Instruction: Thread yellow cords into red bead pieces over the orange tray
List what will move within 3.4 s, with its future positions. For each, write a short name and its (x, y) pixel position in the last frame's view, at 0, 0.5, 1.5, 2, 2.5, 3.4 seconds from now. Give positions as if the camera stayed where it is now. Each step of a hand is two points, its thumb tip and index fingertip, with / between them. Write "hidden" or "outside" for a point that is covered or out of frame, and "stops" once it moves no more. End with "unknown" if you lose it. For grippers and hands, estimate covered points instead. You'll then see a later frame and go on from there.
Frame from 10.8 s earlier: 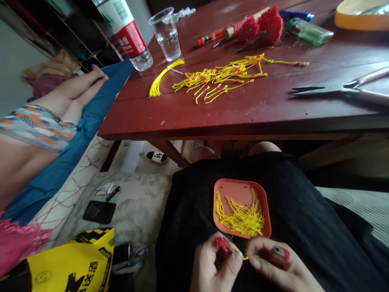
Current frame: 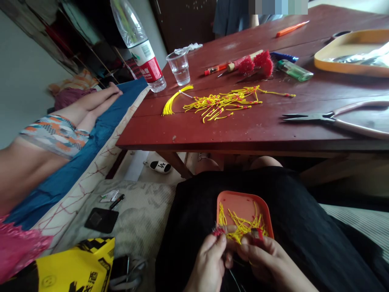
bunch of red beads on wires: (219, 232) (221, 232) (221, 223) (221, 231) (218, 239) (204, 257)
red lighter: (257, 234) (258, 233) (266, 232) (259, 234) (255, 245) (240, 251)
short yellow cord: (235, 237) (235, 237) (240, 234) (236, 236) (234, 244) (219, 260)
left hand: (226, 233)/(234, 231) (230, 236)/(231, 230) (227, 228)/(233, 225) (229, 233)/(228, 238) (227, 242)/(228, 246) (217, 260)/(216, 269)
right hand: (240, 241)/(245, 252) (238, 244)/(240, 254) (243, 238)/(243, 239) (237, 245)/(240, 254) (237, 252)/(242, 261) (221, 267)/(226, 273)

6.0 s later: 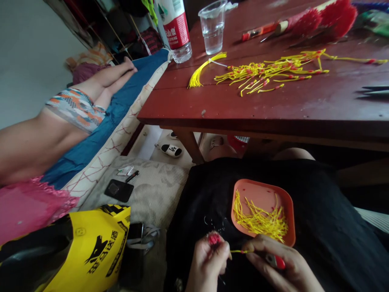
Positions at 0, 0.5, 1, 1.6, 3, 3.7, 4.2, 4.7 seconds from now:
bunch of red beads on wires: (214, 239) (228, 245) (219, 235) (222, 237) (217, 233) stops
red lighter: hidden (271, 255) (270, 248) (268, 240) (247, 243) stops
short yellow cord: (239, 251) (242, 253) (238, 239) (238, 243) (237, 239) stops
left hand: (228, 239)/(225, 257) (244, 250)/(237, 263) (231, 235)/(234, 253) (234, 237)/(234, 253) (228, 232)/(231, 250) stops

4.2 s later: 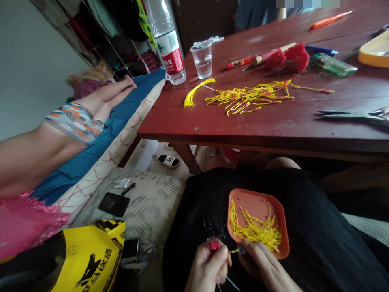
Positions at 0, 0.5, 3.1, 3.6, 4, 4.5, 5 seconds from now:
bunch of red beads on wires: (214, 244) (214, 244) hidden (239, 119) (247, 109) (213, 213) (217, 232)
red lighter: (243, 252) (242, 252) hidden hidden hidden hidden (270, 226)
short yellow cord: (234, 251) (233, 251) hidden hidden hidden (249, 114) (249, 114)

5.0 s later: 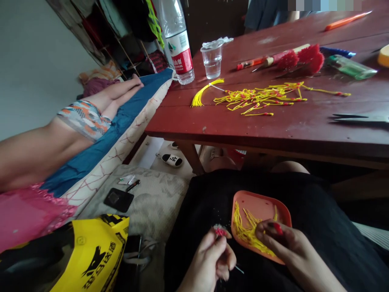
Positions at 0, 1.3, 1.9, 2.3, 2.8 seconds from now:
bunch of red beads on wires: (220, 232) (215, 233) (215, 235) (218, 237) (219, 240)
red lighter: (275, 229) (259, 245) (256, 250) stops
short yellow cord: (253, 233) (236, 242) (233, 242) (232, 241) (234, 244)
left hand: (226, 235)/(229, 240) (223, 234)/(224, 241) (223, 239)/(224, 247) (227, 241)/(225, 252) (233, 241)/(230, 252)
right hand: (253, 235)/(255, 239) (241, 247)/(243, 258) (240, 247)/(241, 257) (238, 247)/(240, 257) (238, 249)/(234, 246)

